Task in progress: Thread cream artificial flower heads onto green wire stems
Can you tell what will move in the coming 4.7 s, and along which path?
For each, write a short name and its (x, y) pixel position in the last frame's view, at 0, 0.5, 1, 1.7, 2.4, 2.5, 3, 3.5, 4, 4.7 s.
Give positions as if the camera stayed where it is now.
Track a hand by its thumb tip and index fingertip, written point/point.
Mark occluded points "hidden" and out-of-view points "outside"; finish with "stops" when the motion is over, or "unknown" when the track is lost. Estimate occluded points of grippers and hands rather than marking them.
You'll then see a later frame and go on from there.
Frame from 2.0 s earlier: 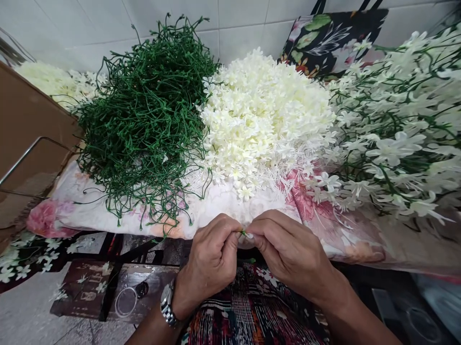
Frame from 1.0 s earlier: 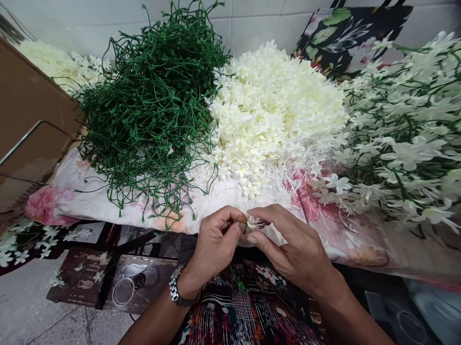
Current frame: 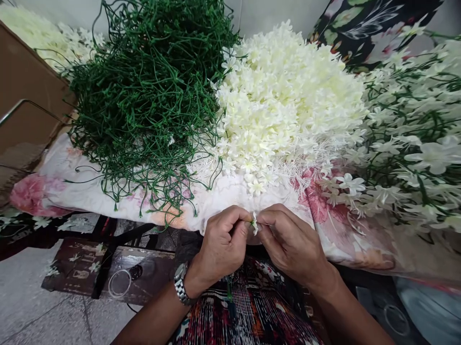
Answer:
green wire stem: (249, 223) (247, 221) (251, 225) (247, 222) (243, 234) (245, 235) (249, 228) (236, 215) (239, 241) (240, 245)
cream flower head: (254, 223) (250, 220) (256, 226) (252, 222) (253, 235) (254, 236) (254, 229) (243, 225) (231, 221) (224, 245)
left hand: (243, 222)/(250, 232) (241, 219)/(248, 229) (250, 223)/(252, 236) (243, 219)/(249, 236) (254, 235)/(247, 244) (257, 236)/(249, 247) (250, 227)/(250, 241) (236, 214)/(239, 223) (237, 222)/(228, 222) (250, 243)/(252, 244)
right hand: (263, 222)/(257, 227) (257, 220)/(252, 224) (267, 225)/(258, 231) (261, 220)/(252, 228) (272, 244)/(262, 234) (269, 243)/(259, 240) (264, 229)/(259, 236) (272, 251)/(268, 229) (259, 251)/(249, 243) (264, 262)/(239, 259)

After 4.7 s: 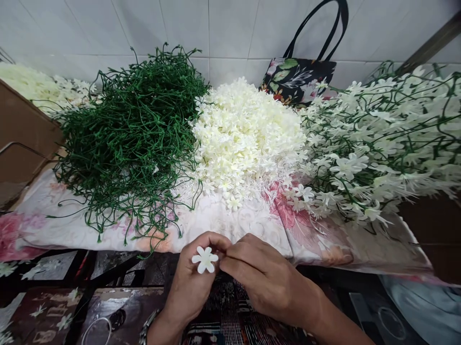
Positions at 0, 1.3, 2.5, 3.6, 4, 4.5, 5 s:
green wire stem: (218, 257) (233, 228) (228, 233) (233, 238) (233, 238) (232, 239) (226, 234)
cream flower head: (205, 260) (216, 237) (214, 233) (211, 238) (215, 241) (216, 247) (211, 247)
left hand: (227, 254)/(229, 255) (237, 230)/(236, 230) (243, 229)/(230, 234) (238, 226)/(237, 232) (243, 231)/(236, 237) (234, 234)/(235, 240) (230, 235)/(243, 231)
right hand: (237, 268)/(217, 270) (242, 226)/(240, 231) (269, 232)/(264, 231) (250, 233)/(245, 234) (246, 237)/(241, 240) (239, 244)/(236, 230) (253, 232)/(252, 235)

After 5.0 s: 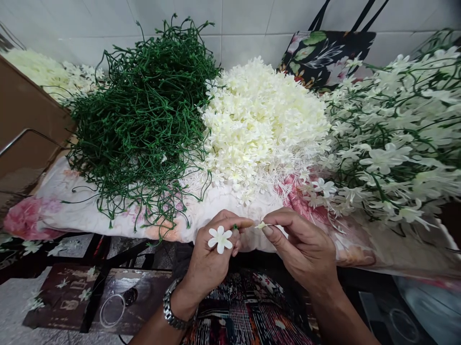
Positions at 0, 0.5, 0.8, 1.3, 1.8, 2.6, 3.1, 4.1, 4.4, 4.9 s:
green wire stem: (237, 227) (247, 237) (246, 235) (244, 234) (244, 235) (241, 231) (240, 235) (240, 232) (231, 232) (242, 236)
cream flower head: (220, 240) (233, 254) (232, 249) (229, 243) (234, 241) (234, 236) (227, 241) (227, 237) (216, 229) (231, 242)
cream flower head: (261, 225) (256, 237) (252, 237) (250, 232) (249, 232) (244, 229) (249, 234) (247, 233) (244, 228) (249, 234)
left hand: (241, 228)/(255, 225) (242, 244)/(261, 253) (238, 246)/(253, 242) (239, 235)/(249, 244) (239, 235)/(250, 241) (236, 235)/(244, 241) (240, 235)/(247, 244) (240, 235)/(244, 242) (241, 231)/(237, 234) (243, 235)/(251, 244)
right hand: (267, 227)/(265, 230) (264, 237)/(259, 243) (264, 237)/(255, 243) (260, 231)/(253, 238) (257, 231)/(252, 237) (252, 229)/(244, 235) (264, 237)/(254, 233) (260, 235)/(251, 234) (275, 235)/(266, 229) (259, 232)/(253, 238)

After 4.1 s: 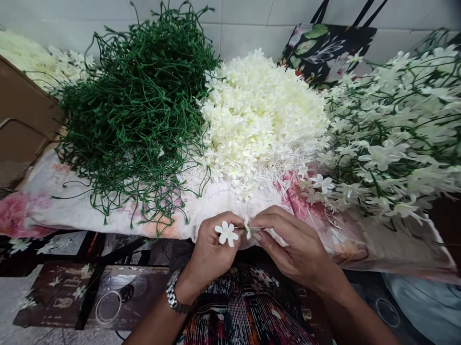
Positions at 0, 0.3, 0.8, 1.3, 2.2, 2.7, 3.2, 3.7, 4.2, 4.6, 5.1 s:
green wire stem: (240, 228) (230, 228) (242, 231) (243, 230) hidden outside hidden hidden hidden hidden hidden
cream flower head: (226, 233) (216, 225) (231, 237) (236, 234) hidden hidden hidden hidden hidden hidden hidden
cream flower head: hidden hidden hidden hidden hidden hidden hidden hidden (252, 196) (248, 208) (247, 213)
thin white plastic stamen: hidden hidden hidden hidden hidden hidden hidden hidden hidden (277, 205) (260, 214)
left hand: (240, 231)/(243, 238) (241, 227)/(237, 229) (243, 231)/(251, 239) (247, 231)/(246, 244) (265, 227)/(255, 206) (246, 221)/(248, 217) (214, 209)/(221, 209) (239, 192)/(244, 198) (236, 199)/(247, 195) (239, 197)/(240, 196) (247, 214)/(241, 208)
right hand: (259, 230)/(251, 230) (275, 231)/(267, 224) (259, 228)/(253, 234) (261, 233)/(254, 221) unknown

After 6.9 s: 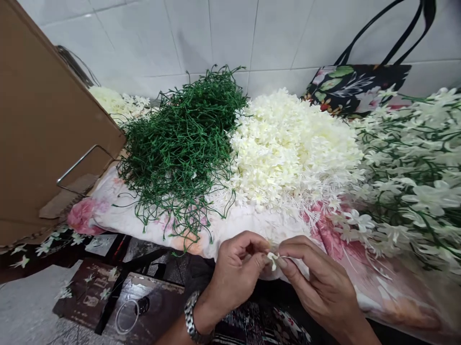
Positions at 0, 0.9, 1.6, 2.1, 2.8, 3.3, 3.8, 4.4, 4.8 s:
cream flower head: (272, 261) (274, 244) stops
green wire stem: (228, 204) (228, 206) (234, 229) (250, 233) (252, 242) (228, 264) (190, 298) (215, 249) (236, 258)
thin white plastic stamen: (287, 257) (293, 241) (292, 224) hidden hidden hidden hidden hidden hidden
left hand: (263, 251)/(267, 253) (217, 220)/(225, 226) (232, 226)/(225, 227) (252, 235)/(243, 240) (243, 244)/(264, 237) outside (194, 287)/(213, 328) (223, 252)/(230, 250) (231, 262)/(244, 251)
right hand: (284, 257)/(279, 257) (293, 243)/(290, 246) (293, 223)/(289, 225) (263, 242)/(255, 232) (263, 245)/(259, 252) outside unknown

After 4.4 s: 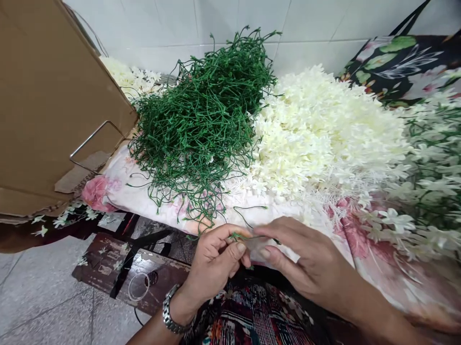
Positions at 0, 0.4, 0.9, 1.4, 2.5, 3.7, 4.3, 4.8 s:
cream flower head: (297, 238) (297, 238) (297, 238) (297, 238) (301, 253) (306, 268) (287, 253) (287, 249)
green wire stem: (236, 237) (258, 247) (284, 266) (278, 263) (279, 249) (291, 262) (279, 253) (275, 248)
left hand: (249, 241)/(253, 239) (254, 251)/(270, 241) (269, 265)/(290, 268) (268, 261)/(285, 264) (289, 249)/(290, 256) (291, 257)/(289, 268) (276, 248)/(287, 262) (278, 247)/(282, 257)
right hand: (270, 242)/(257, 237) (293, 252)/(282, 253) (304, 272)/(291, 272) (323, 252)/(312, 243) (315, 263)/(308, 248) (320, 264)/(313, 273) (300, 252)/(295, 263) (293, 255)/(286, 247)

